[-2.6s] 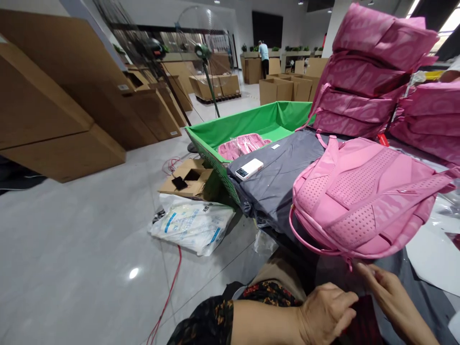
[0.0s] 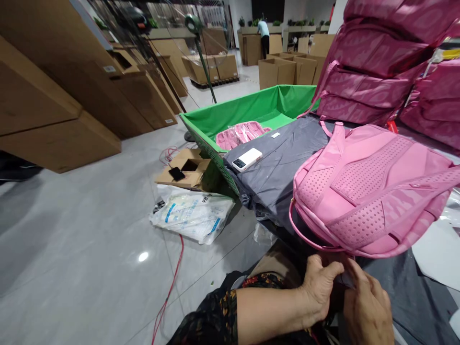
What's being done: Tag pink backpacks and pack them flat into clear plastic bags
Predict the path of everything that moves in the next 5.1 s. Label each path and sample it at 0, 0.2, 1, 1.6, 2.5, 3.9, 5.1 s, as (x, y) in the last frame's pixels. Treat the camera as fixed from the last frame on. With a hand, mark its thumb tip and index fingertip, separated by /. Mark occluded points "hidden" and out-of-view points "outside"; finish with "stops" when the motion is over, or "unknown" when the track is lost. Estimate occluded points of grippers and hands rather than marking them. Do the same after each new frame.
white tissue wrapping paper: (341, 268) (340, 269) (344, 265) (341, 268) (373, 307) (382, 318) (388, 325)
left hand: (348, 268)/(345, 259) (346, 264)/(335, 255) (349, 258)/(344, 277) (343, 264)/(345, 262) (360, 275)/(351, 278) (365, 277)/(354, 283) (372, 283)/(358, 289)
right hand: (353, 284)/(346, 255) (352, 283)/(345, 260) (348, 265)/(347, 263) (348, 265)/(350, 266) outside unknown

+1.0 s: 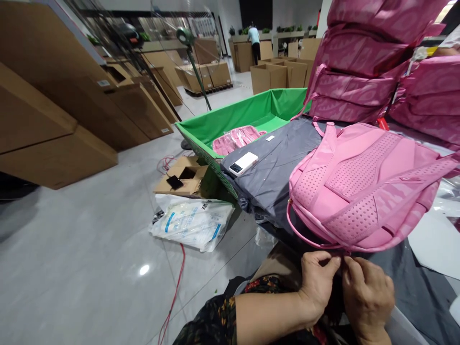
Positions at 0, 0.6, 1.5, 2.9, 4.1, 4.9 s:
white tissue wrapping paper: (342, 261) (339, 264) (372, 300) (382, 310) (388, 316) (348, 260)
piece of clear tape: hidden hidden hidden hidden outside (357, 260)
left hand: (346, 253)/(343, 273) (340, 260)/(343, 258) (358, 269)/(351, 273) (362, 271)/(353, 278) (369, 276)/(358, 283) (361, 266)/(356, 246)
right hand: (346, 261)/(345, 259) (345, 260)/(348, 261) outside unknown

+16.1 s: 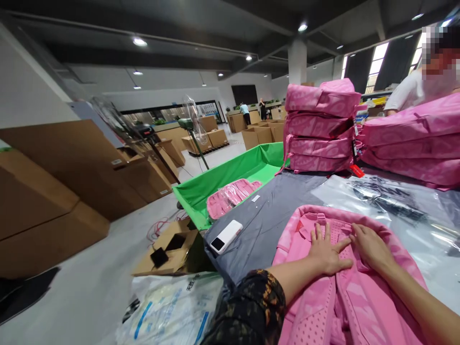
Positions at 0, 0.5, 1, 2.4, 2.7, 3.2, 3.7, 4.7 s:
pink backpack: (345, 283) (346, 267) (340, 256) (348, 286) (345, 288) (344, 298) (340, 303) (338, 259)
left hand: (362, 268)/(352, 240) (357, 258)/(354, 240) (354, 258)/(350, 242) outside/(343, 343) (343, 325)/(352, 307) (331, 282)/(332, 262) (359, 343)/(343, 289) (363, 279)/(357, 247)

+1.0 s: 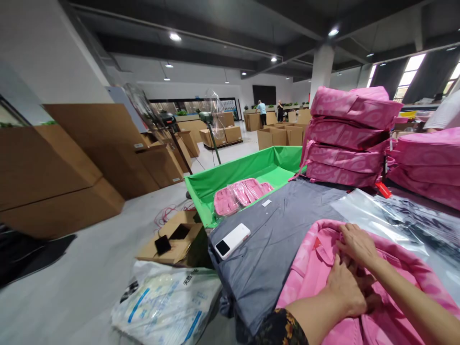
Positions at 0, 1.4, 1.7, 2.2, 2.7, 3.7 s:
pink backpack: (363, 292) (379, 341) (376, 344) outside outside (365, 300)
clear plastic bag: (406, 230) (406, 230) (406, 230) (406, 230) (406, 230) (425, 243)
left hand: (384, 301)/(378, 278) outside outside (352, 326)/(355, 299) outside/(371, 342) (400, 336)/(391, 289)
right hand: (340, 239)/(340, 237) (378, 318)/(365, 312) outside outside (379, 289)/(371, 260) (413, 230)/(419, 246)

